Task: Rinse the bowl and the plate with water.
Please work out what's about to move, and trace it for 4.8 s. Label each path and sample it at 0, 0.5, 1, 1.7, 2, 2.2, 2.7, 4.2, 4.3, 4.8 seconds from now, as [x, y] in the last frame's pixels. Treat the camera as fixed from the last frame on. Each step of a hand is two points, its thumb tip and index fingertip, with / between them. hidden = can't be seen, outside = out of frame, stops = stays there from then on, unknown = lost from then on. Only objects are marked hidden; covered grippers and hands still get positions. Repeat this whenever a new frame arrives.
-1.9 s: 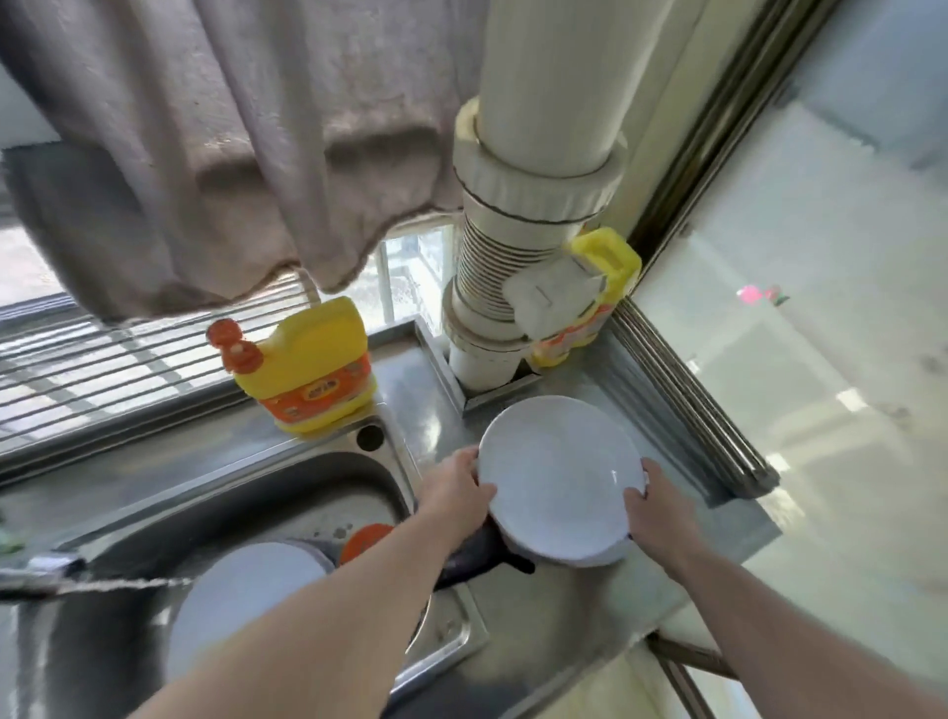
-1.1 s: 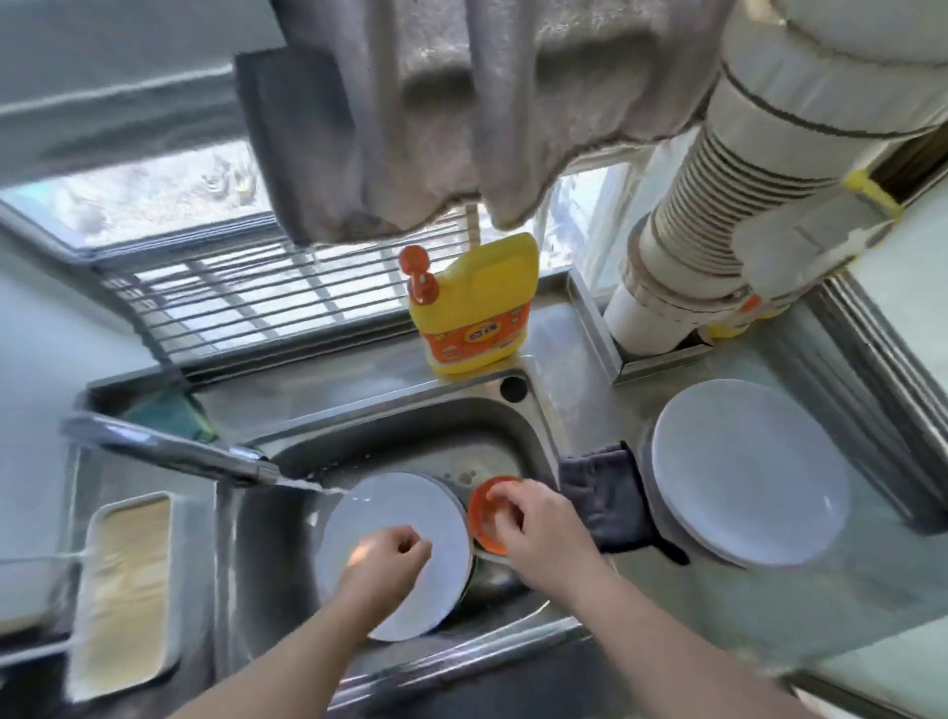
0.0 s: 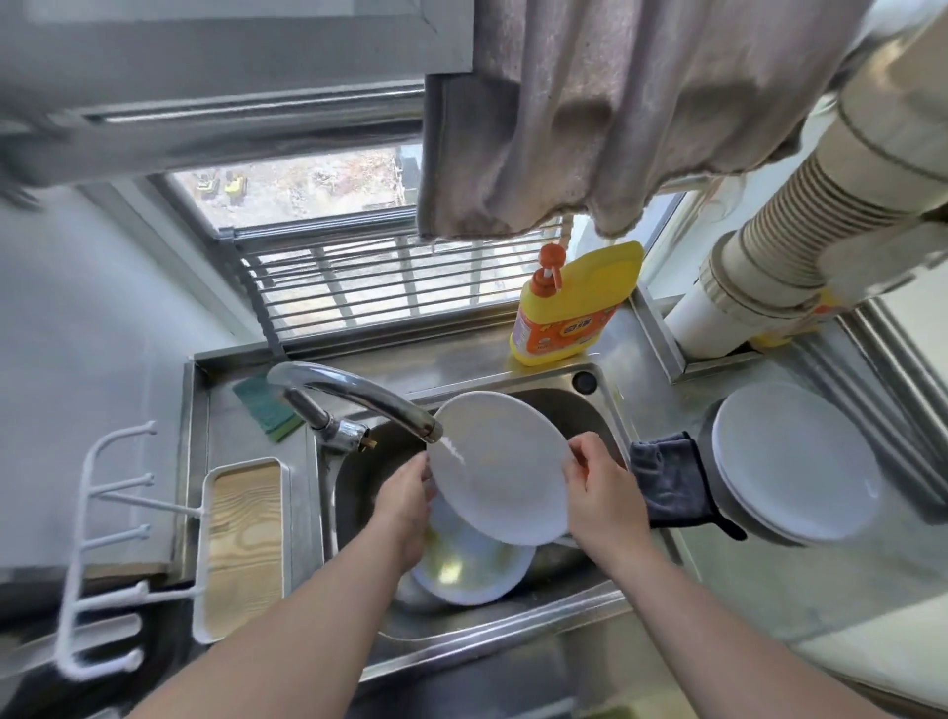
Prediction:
white plate: [502, 467] [493, 513] [448, 482] [453, 516] [442, 500] [456, 494] [514, 507] [426, 512] [423, 520] [472, 521]
left hand: [437, 457]/[453, 461] [431, 518]/[443, 491] [380, 503]/[391, 475] [386, 482]/[434, 520] [385, 478]/[415, 500] [416, 468]/[419, 481] [441, 499]/[451, 465] [395, 523]/[405, 512] [393, 526]/[401, 520] [410, 483]/[430, 509]
right hand: [566, 454]/[565, 462] [571, 531]/[565, 531] [534, 527]/[530, 482] [478, 468]/[471, 487] [465, 454]/[457, 469] [506, 460]/[494, 467] [584, 521]/[571, 509] [472, 447]/[474, 453] [472, 449]/[469, 454] [521, 486]/[506, 496]

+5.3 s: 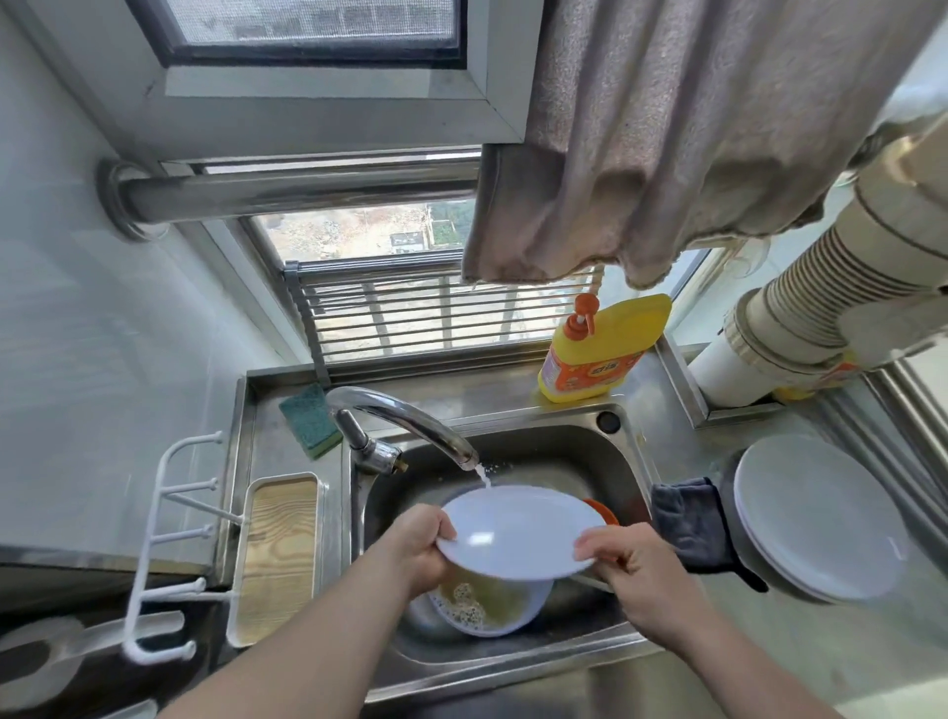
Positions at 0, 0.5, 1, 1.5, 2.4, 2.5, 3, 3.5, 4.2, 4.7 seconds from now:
white plate: [520, 532] [459, 548] [449, 538] [458, 509] [474, 518] [489, 527] [542, 552] [570, 571] [812, 513] [827, 514]
left hand: [450, 549]/[471, 529] [419, 574]/[426, 530] [410, 570]/[410, 530] [420, 537]/[420, 500] [419, 516]/[423, 512] [420, 511]/[439, 512] [489, 570]/[510, 575] [501, 602]/[512, 595] [735, 513]/[735, 484] [749, 502]/[754, 500]
right hand: [579, 559]/[573, 563] [496, 525]/[492, 503] [488, 439]/[482, 472] [502, 507]/[502, 481] [548, 493]/[556, 493] [557, 512]/[554, 505] [605, 515]/[599, 516] [632, 530]/[627, 509] [913, 552]/[890, 526] [905, 546]/[899, 520]

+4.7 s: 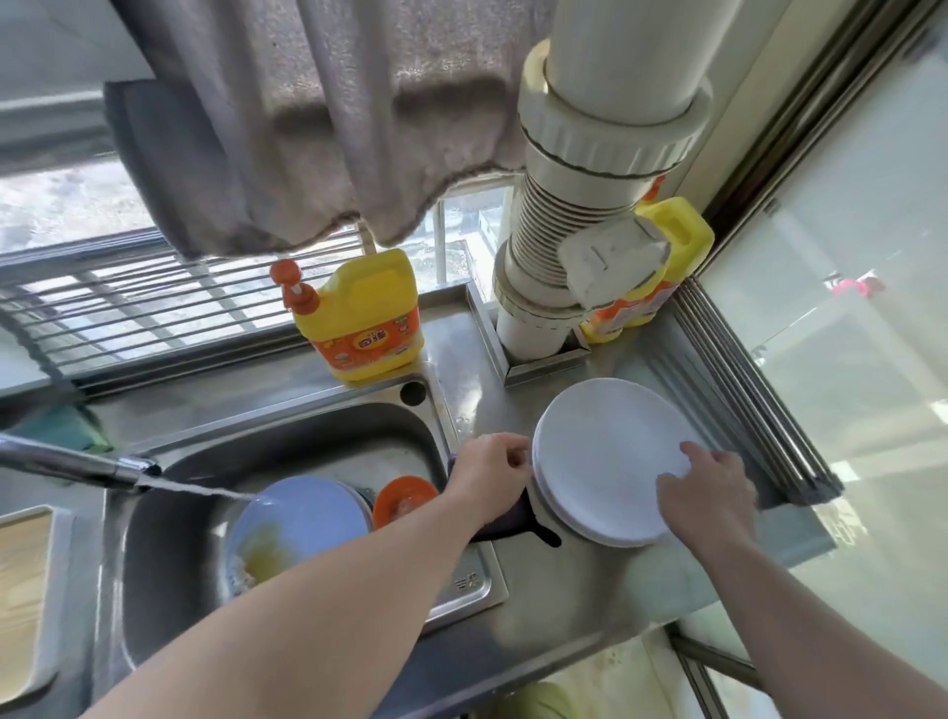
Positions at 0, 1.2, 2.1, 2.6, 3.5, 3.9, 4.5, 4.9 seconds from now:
blue plate: [296, 534] [290, 556] [312, 496] [254, 522] [224, 551] [279, 545] [271, 555] [213, 532]
left hand: [527, 461]/[536, 457] [225, 577]/[239, 573] [231, 535]/[234, 485] [189, 566]/[210, 543] [144, 565]/[201, 557] [185, 545]/[234, 547] [184, 550]/[232, 554] [155, 552]/[208, 559]
right hand: [672, 481]/[677, 454] [339, 555]/[346, 520] [369, 532]/[362, 516] [308, 501]/[324, 469] [210, 524]/[198, 505] [312, 513]/[292, 492] [298, 534]/[279, 510] [232, 492]/[234, 477]

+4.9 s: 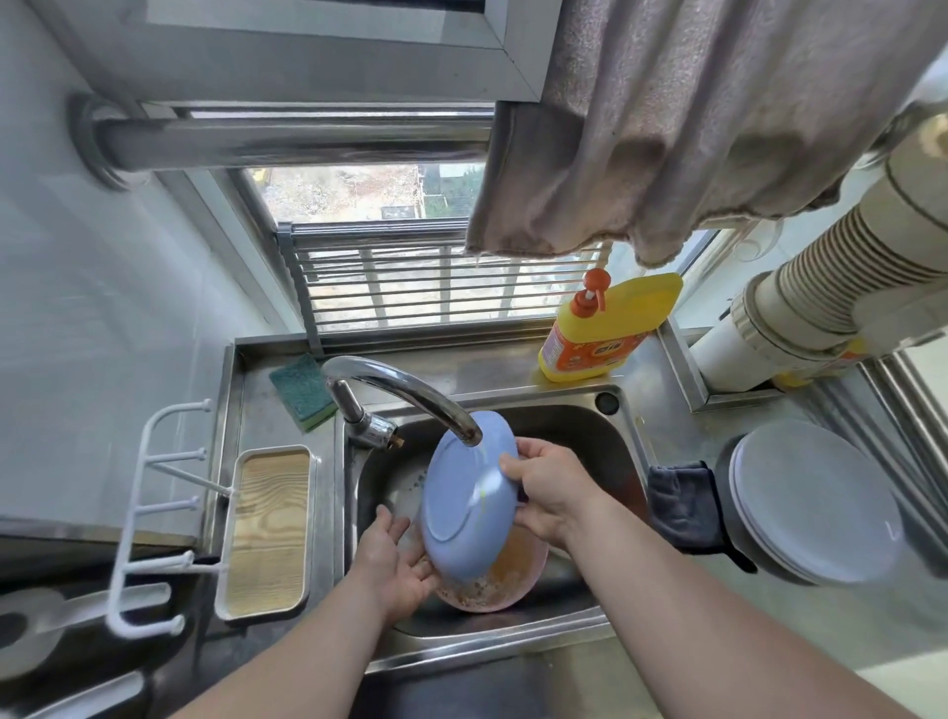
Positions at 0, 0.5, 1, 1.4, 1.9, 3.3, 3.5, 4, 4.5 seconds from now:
blue plate: [470, 497] [491, 466] [538, 485] [549, 520] [502, 536] [545, 489] [546, 501] [491, 527] [545, 548]
left hand: [390, 505]/[416, 521] [409, 497]/[434, 502] [475, 486]/[483, 482] [487, 482]/[498, 483] [441, 506]/[455, 521] [509, 473]/[523, 506] [465, 465]/[495, 485] [427, 524]/[434, 497] [482, 584]/[503, 583]
right hand: [498, 464]/[492, 451] [520, 453]/[521, 448] [594, 501]/[585, 498] [615, 536]/[600, 528] [574, 531]/[556, 512] [621, 469]/[600, 472] [613, 475]/[600, 491] [555, 530]/[543, 534] [605, 493]/[592, 509]

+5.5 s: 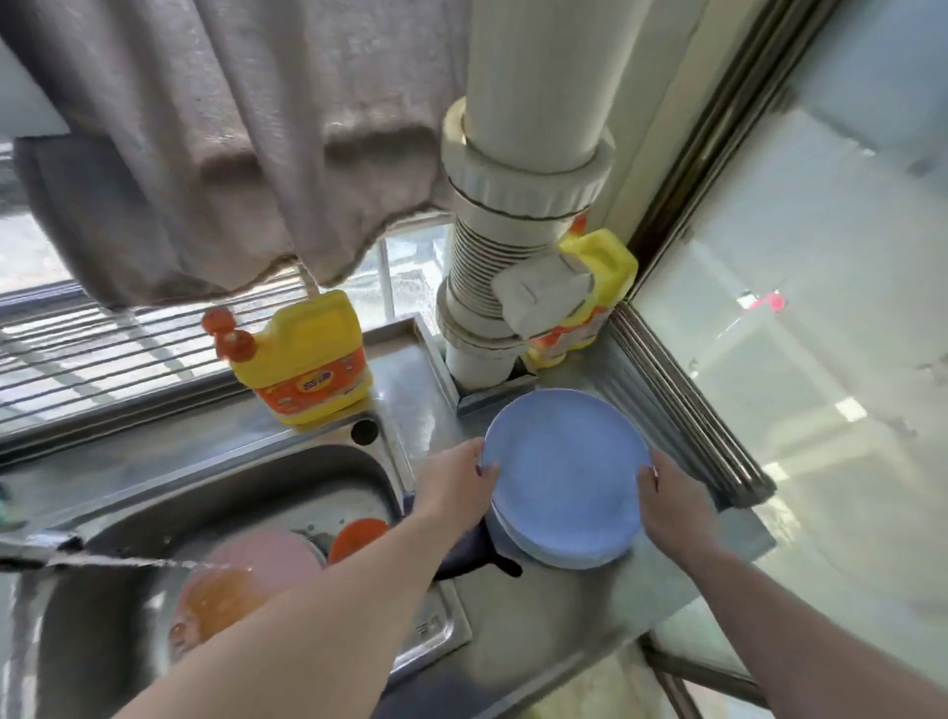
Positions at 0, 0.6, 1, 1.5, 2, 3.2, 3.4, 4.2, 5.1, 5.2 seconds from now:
pink plate: [244, 586] [244, 586] [244, 586] [227, 621] [216, 628] [138, 609] [163, 585] [137, 608] [218, 596] [226, 591]
left hand: [489, 463]/[491, 460] [396, 545]/[379, 580] [194, 634]/[173, 658] [194, 658]/[204, 657] [191, 644]/[183, 626] [63, 704]/[113, 602] [98, 699]/[132, 594] [94, 633]/[159, 631] [124, 597]/[170, 591] [142, 586]/[179, 581]
right hand: [647, 470]/[636, 466] [484, 499]/[473, 472] [305, 597]/[314, 576] [284, 614]/[305, 575] [253, 569]/[272, 531] [266, 651]/[243, 582] [293, 622]/[252, 582] [142, 574]/[156, 594] [320, 544]/[307, 552] [317, 548]/[304, 559]

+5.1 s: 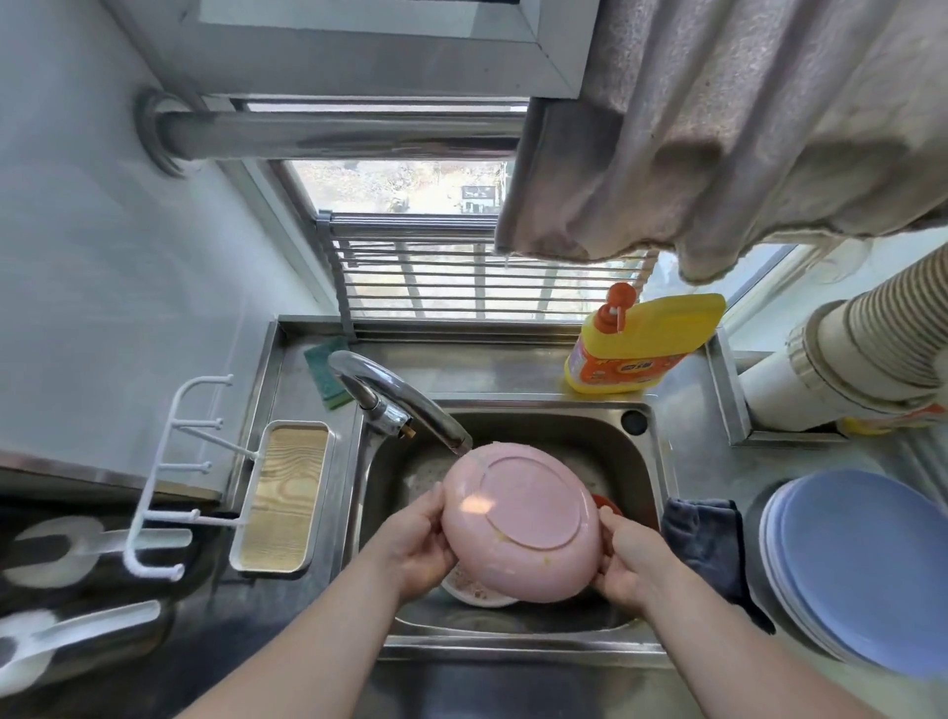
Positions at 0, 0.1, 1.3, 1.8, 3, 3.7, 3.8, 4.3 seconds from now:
pink plate: [521, 520] [529, 520] [497, 482] [480, 478] [563, 524] [499, 512] [500, 518] [445, 537]
left hand: [449, 485]/[471, 494] [463, 483]/[479, 489] [469, 457]/[484, 466] [477, 457]/[483, 471] [485, 476]/[501, 472] [458, 448]/[475, 458] [460, 447]/[471, 470] [405, 476]/[404, 508]
right hand: [594, 513]/[578, 513] [590, 514]/[575, 518] [533, 476]/[533, 486] [516, 486]/[494, 493] [645, 491]/[618, 506] [533, 464]/[544, 522] [518, 457]/[535, 513] [452, 446]/[458, 469]

